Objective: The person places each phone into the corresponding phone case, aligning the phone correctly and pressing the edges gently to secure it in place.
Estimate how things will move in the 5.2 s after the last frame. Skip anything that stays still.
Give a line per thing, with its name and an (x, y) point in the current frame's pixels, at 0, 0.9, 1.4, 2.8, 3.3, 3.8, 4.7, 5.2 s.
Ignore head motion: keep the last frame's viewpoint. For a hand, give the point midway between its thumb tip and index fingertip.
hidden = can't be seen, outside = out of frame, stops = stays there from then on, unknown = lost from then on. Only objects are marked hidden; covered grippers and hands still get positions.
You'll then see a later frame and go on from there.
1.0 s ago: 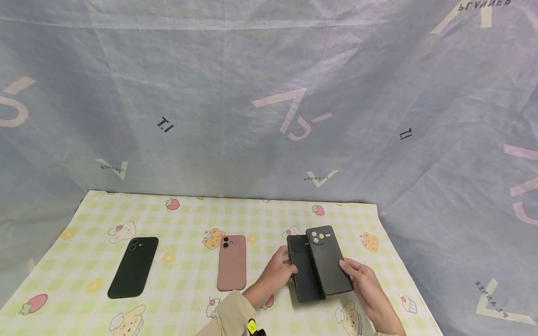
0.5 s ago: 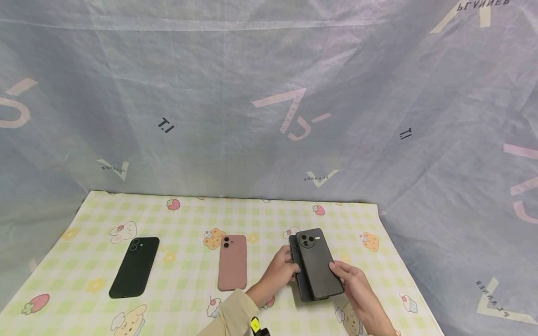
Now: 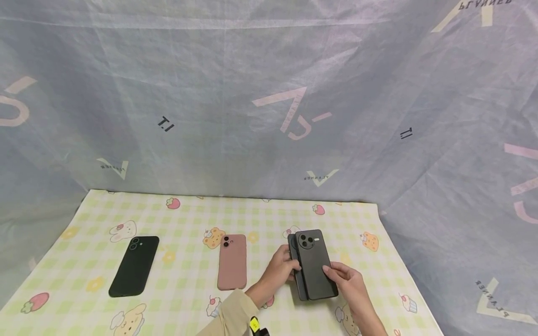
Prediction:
black smartphone: (299, 268) (300, 266) (302, 266) (307, 266) (306, 262) (306, 262) (310, 277) (309, 288)
dark gray phone case: (316, 264) (312, 264) (310, 266) (308, 266) (306, 262) (306, 262) (310, 277) (309, 288)
left hand: (299, 258) (301, 254) (301, 253) (302, 250) (300, 248) (300, 249) (297, 246) (297, 260)
right hand: (324, 266) (320, 267) (318, 267) (317, 268) (313, 268) (312, 269) (316, 282) (317, 286)

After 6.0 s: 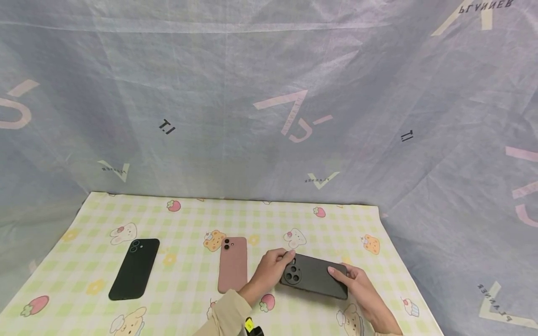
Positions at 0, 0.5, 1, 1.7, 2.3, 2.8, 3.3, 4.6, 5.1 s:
black smartphone: (314, 276) (317, 271) (319, 271) (319, 273) (320, 272) (319, 273) (319, 276) (317, 272) (319, 266)
dark gray phone case: (314, 276) (317, 271) (319, 271) (319, 273) (320, 272) (319, 273) (319, 276) (317, 272) (319, 266)
right hand: (329, 268) (336, 261) (338, 260) (338, 261) stops

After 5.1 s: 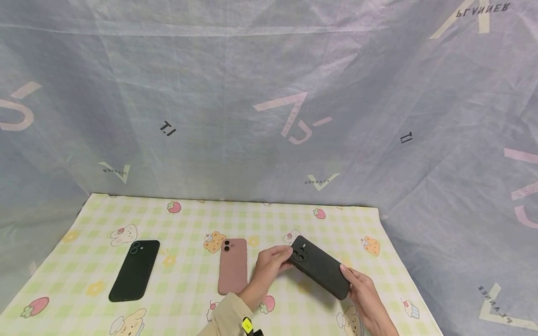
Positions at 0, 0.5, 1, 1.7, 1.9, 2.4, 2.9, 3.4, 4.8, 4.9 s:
black smartphone: (319, 267) (318, 267) (316, 270) (312, 278) stops
dark gray phone case: (319, 267) (318, 267) (316, 270) (312, 278) stops
right hand: (338, 266) (337, 271) (330, 282) (323, 301) (319, 302) (322, 302) (329, 303) (325, 303) (337, 299) (338, 299)

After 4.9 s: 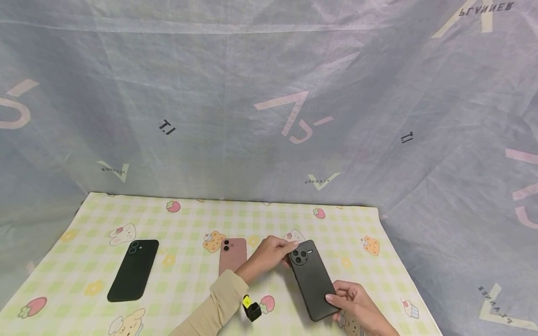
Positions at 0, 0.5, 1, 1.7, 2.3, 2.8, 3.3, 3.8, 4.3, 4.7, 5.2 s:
black smartphone: (314, 279) (312, 279) (312, 280) (317, 276) (318, 271) (315, 262) stops
dark gray phone case: (314, 279) (312, 279) (312, 280) (317, 276) (318, 271) (315, 262) stops
left hand: (299, 249) (297, 250) (299, 251) (303, 246) (302, 249) (315, 279) (315, 286) stops
right hand: (338, 299) (324, 298) (329, 298) (329, 293) (329, 288) (325, 281) stops

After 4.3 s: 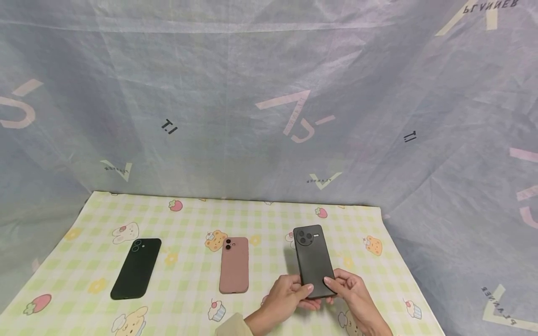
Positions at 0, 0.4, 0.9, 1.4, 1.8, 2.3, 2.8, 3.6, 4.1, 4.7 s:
black smartphone: (315, 261) (315, 261) (315, 261) (315, 261) (315, 261) (316, 261) (318, 261) (315, 265) (311, 276) (312, 279)
dark gray phone case: (315, 261) (315, 261) (315, 261) (315, 261) (315, 261) (316, 261) (318, 261) (315, 265) (311, 276) (312, 279)
left hand: (318, 287) (318, 287) (318, 287) (317, 285) (318, 287) (316, 288) (318, 288) (303, 253) (294, 241) (299, 247)
right hand: (325, 282) (325, 282) (325, 282) (324, 281) (324, 280) (324, 282) (324, 283) (322, 285) (320, 296) (318, 287)

